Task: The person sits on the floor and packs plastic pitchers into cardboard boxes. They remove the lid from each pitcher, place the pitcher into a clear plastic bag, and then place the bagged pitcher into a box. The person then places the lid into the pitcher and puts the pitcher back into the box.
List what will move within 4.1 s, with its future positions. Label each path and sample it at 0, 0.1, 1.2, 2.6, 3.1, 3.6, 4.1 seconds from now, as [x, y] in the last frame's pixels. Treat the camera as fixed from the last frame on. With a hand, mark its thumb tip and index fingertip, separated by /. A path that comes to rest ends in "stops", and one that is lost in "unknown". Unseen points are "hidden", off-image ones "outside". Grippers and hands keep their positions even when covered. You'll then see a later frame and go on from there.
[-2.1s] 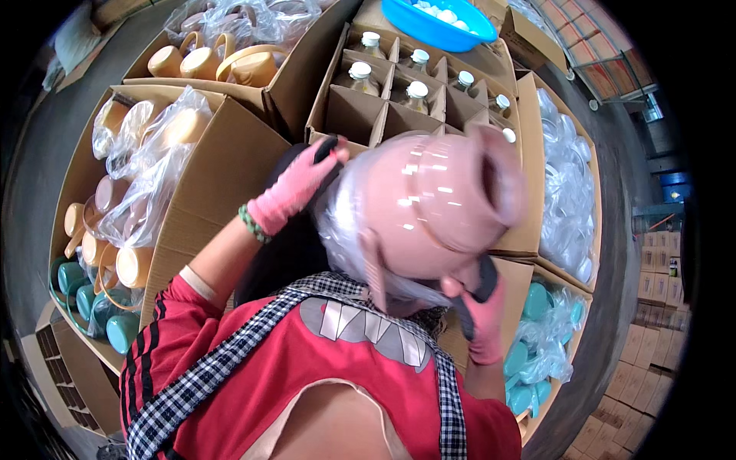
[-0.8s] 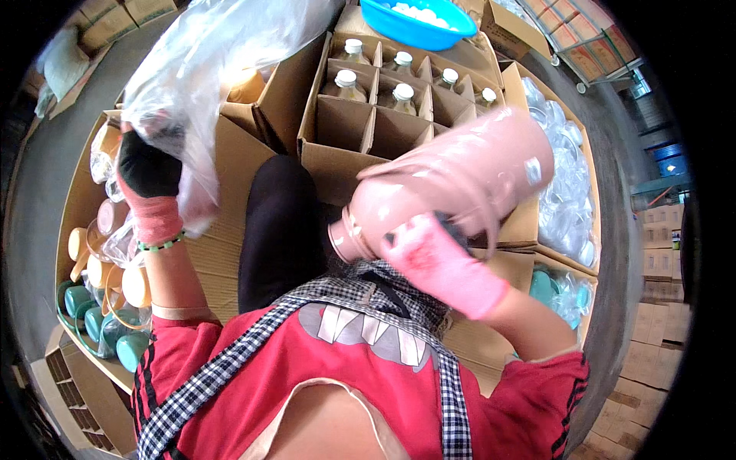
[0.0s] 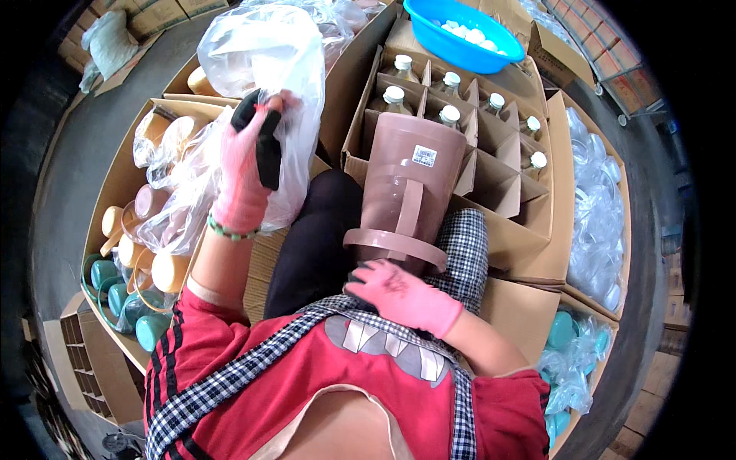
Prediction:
pink plastic pitcher body: [407, 195] [411, 191] [411, 191] [413, 205] [413, 185] [416, 230] [417, 210]
clear plastic bag: [265, 86] [280, 81] [385, 133] [319, 51] stops
pink base cap with black center: [421, 124] [427, 127] hidden [439, 149] [435, 133] [456, 158] [451, 125]
left hand: [269, 102]/[284, 96] [294, 94]/[310, 91] [311, 161]/[297, 115] [409, 110]/[417, 122] [485, 188]/[467, 160] [466, 174]/[461, 141] [447, 145]/[430, 91]
right hand: [366, 298]/[354, 289] [375, 283]/[385, 236] [411, 214]/[424, 180] [484, 163]/[473, 153] [512, 158]/[484, 149] [499, 138]/[477, 137] [510, 126]/[480, 120]

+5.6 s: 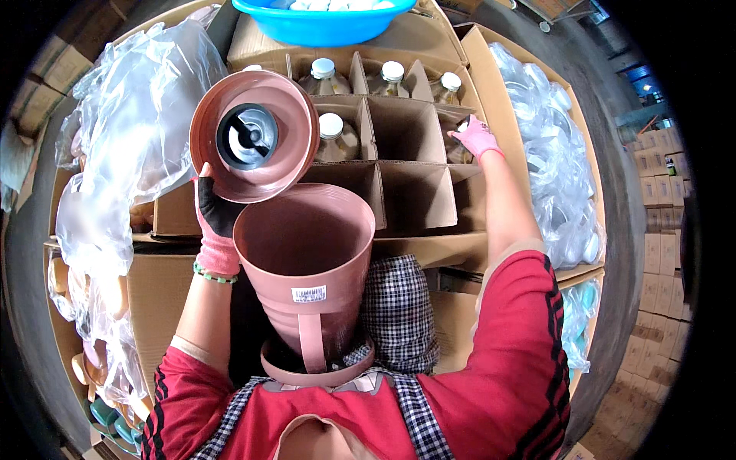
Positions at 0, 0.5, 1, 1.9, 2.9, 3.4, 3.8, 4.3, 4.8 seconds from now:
pink plastic pitcher body: [307, 282] [307, 282] [307, 282] [311, 298] [307, 316] [305, 312] [303, 303] [305, 301] [298, 301]
pink base cap with black center: [253, 136] [233, 140] [120, 235] [185, 232] [297, 168] [302, 208] [298, 203] [303, 202] [300, 210]
silver glass vacuum liner: [462, 143] [472, 155] [472, 65] [301, 193] [299, 250] hidden hidden hidden hidden
left hand: [204, 170]/[223, 148] [207, 173]/[222, 156] [172, 178]/[210, 167] [233, 209]/[228, 186] [242, 222]/[215, 126] [252, 242]/[255, 182] [227, 171]/[235, 158] [250, 178]/[269, 178] [229, 184]/[238, 179]
right hand: [450, 134]/[469, 120] [478, 140]/[497, 124] [596, 193]/[575, 182] [350, 171]/[361, 114] [394, 110]/[341, 118] [364, 176]/[338, 183] [370, 200]/[377, 167] [359, 169]/[322, 174] [406, 209]/[363, 180]

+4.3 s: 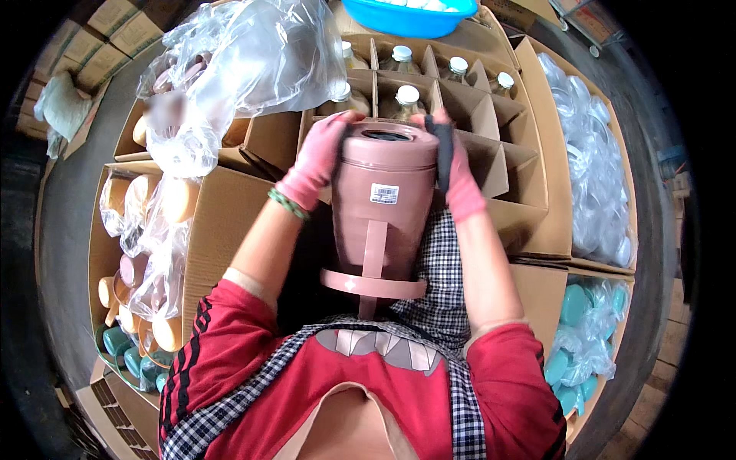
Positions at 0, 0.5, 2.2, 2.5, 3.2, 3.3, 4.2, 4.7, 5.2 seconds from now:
pink plastic pitcher body: [379, 219] [376, 212] [364, 235] [369, 229] [378, 234] stops
clear plastic bag: [259, 75] [259, 75] [259, 75] [259, 75] [267, 159] [263, 176] [420, 192] [256, 199] [214, 216]
pink base cap with black center: [388, 139] [383, 142] [405, 182] [403, 172] [395, 161] stops
pink cup-shaped lid: [168, 112] [168, 112] [168, 112] hidden hidden hidden hidden [317, 280] [364, 282]
left hand: [347, 112]/[358, 121] [325, 117]/[329, 120] [368, 130]/[392, 147] [360, 135]/[363, 133] [256, 309]/[252, 290] [269, 324]/[268, 302] [273, 154]/[274, 152] unknown
right hand: [438, 115]/[407, 119] [476, 134]/[443, 116] [387, 175]/[414, 171] [405, 170]/[423, 174] [279, 196]/[306, 128] [277, 210]/[298, 154] [546, 265]/[535, 262] [516, 241]/[495, 220] [420, 334]/[405, 278]

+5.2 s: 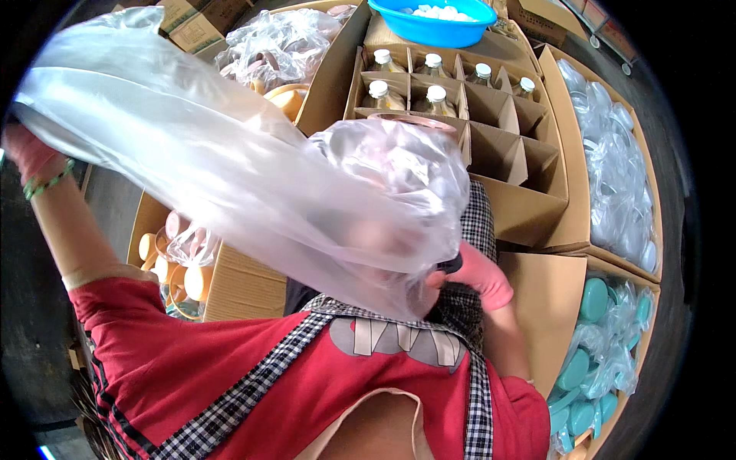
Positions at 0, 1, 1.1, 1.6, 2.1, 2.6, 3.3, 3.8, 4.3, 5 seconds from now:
clear plastic bag: [259, 172] [350, 174] [341, 177] [297, 113] [391, 117] [419, 29] [407, 103] [406, 89] [400, 90] [418, 129]
pink base cap with black center: [414, 124] [414, 124] [414, 124] [414, 124] [414, 124] [414, 124] [414, 124] [414, 124] [414, 124] [393, 128]
pink cup-shaped lid: [385, 253] [388, 279] [391, 278] [382, 278] [506, 74] [637, 100] [503, 147] [512, 161] [517, 161] [457, 258]
right hand: [427, 282]/[418, 236] [407, 279]/[413, 233] [409, 277]/[408, 240] [416, 313]/[413, 294] [486, 104]/[476, 95] [508, 28]/[516, 21] [475, 166]/[482, 156] [482, 183]/[488, 170] [489, 187]/[490, 175] [463, 286]/[465, 260]

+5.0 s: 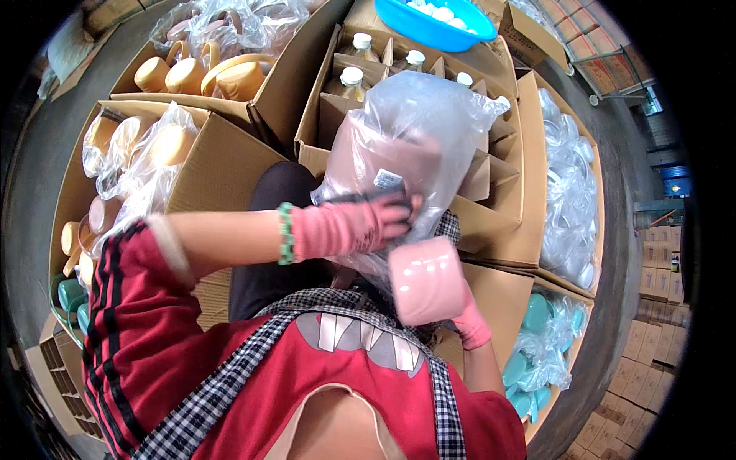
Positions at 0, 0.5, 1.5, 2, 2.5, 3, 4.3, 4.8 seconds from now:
pink plastic pitcher body: [374, 195] [358, 189] [403, 238] [410, 247] [402, 263] [395, 258] [300, 287] [131, 150]
clear plastic bag: [414, 144] [367, 110] [299, 188] [302, 189] [281, 205] [253, 224] [265, 323] [140, 176]
pink cup-shaped lid: [427, 279] [558, 276] [559, 239] [547, 267] [530, 265] [530, 248] [300, 246] [14, 225]
left hand: [373, 240]/[386, 236] [373, 175]/[383, 162] [334, 247]/[324, 217] [343, 271]/[331, 229] [411, 295]/[435, 236] [418, 263]/[429, 242] [323, 266]/[337, 236] unknown
right hand: [428, 304]/[430, 279] [545, 306]/[543, 286] [545, 267]/[552, 244] [551, 287]/[574, 207] [548, 315]/[569, 217] [602, 252]/[594, 205] [385, 310]/[375, 253] [573, 182]/[576, 152]

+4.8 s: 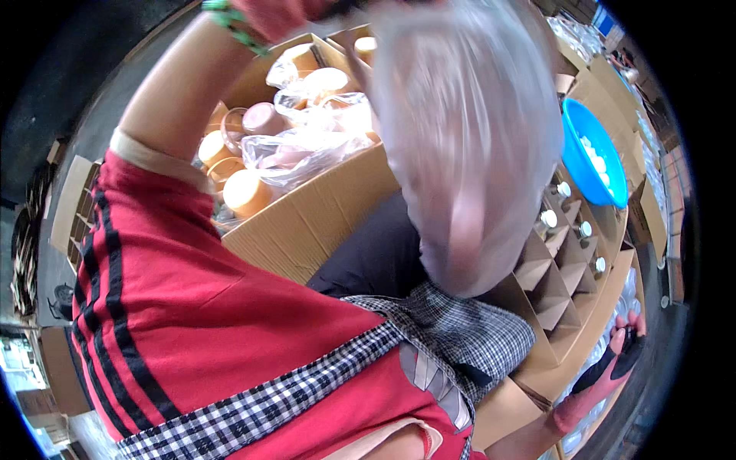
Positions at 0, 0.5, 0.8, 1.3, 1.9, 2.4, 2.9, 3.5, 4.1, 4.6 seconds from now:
pink plastic pitcher body: [466, 127] [231, 34] [217, 70] [264, 57] [252, 94] [267, 84] stops
clear plastic bag: [466, 149] [241, 36] [225, 73] [264, 62] [254, 97] [268, 85] stops
pink cup-shaped lid: [271, 39] [165, 11] [186, 57] [256, 28] [246, 87] [265, 81] stops
orange pitcher in clear bag: [373, 122] [373, 122] [373, 122] [373, 122] [373, 122] [373, 122] [375, 99] [539, 117] [512, 250] [492, 260]
left hand: outside outside [152, 39]/[150, 41] [224, 2]/[220, 5] [229, 96]/[228, 89] [345, 154]/[340, 145] [371, 114]/[370, 114] outside [485, 251]/[486, 149] [414, 256]/[428, 215]
right hand: [626, 336]/[637, 320] [582, 292]/[587, 282] [569, 293]/[576, 284] [534, 283]/[539, 274] [515, 302]/[527, 295] [507, 293]/[519, 287] [510, 303]/[521, 300] [556, 262]/[605, 228] [517, 306]/[510, 285] [446, 336]/[491, 325]

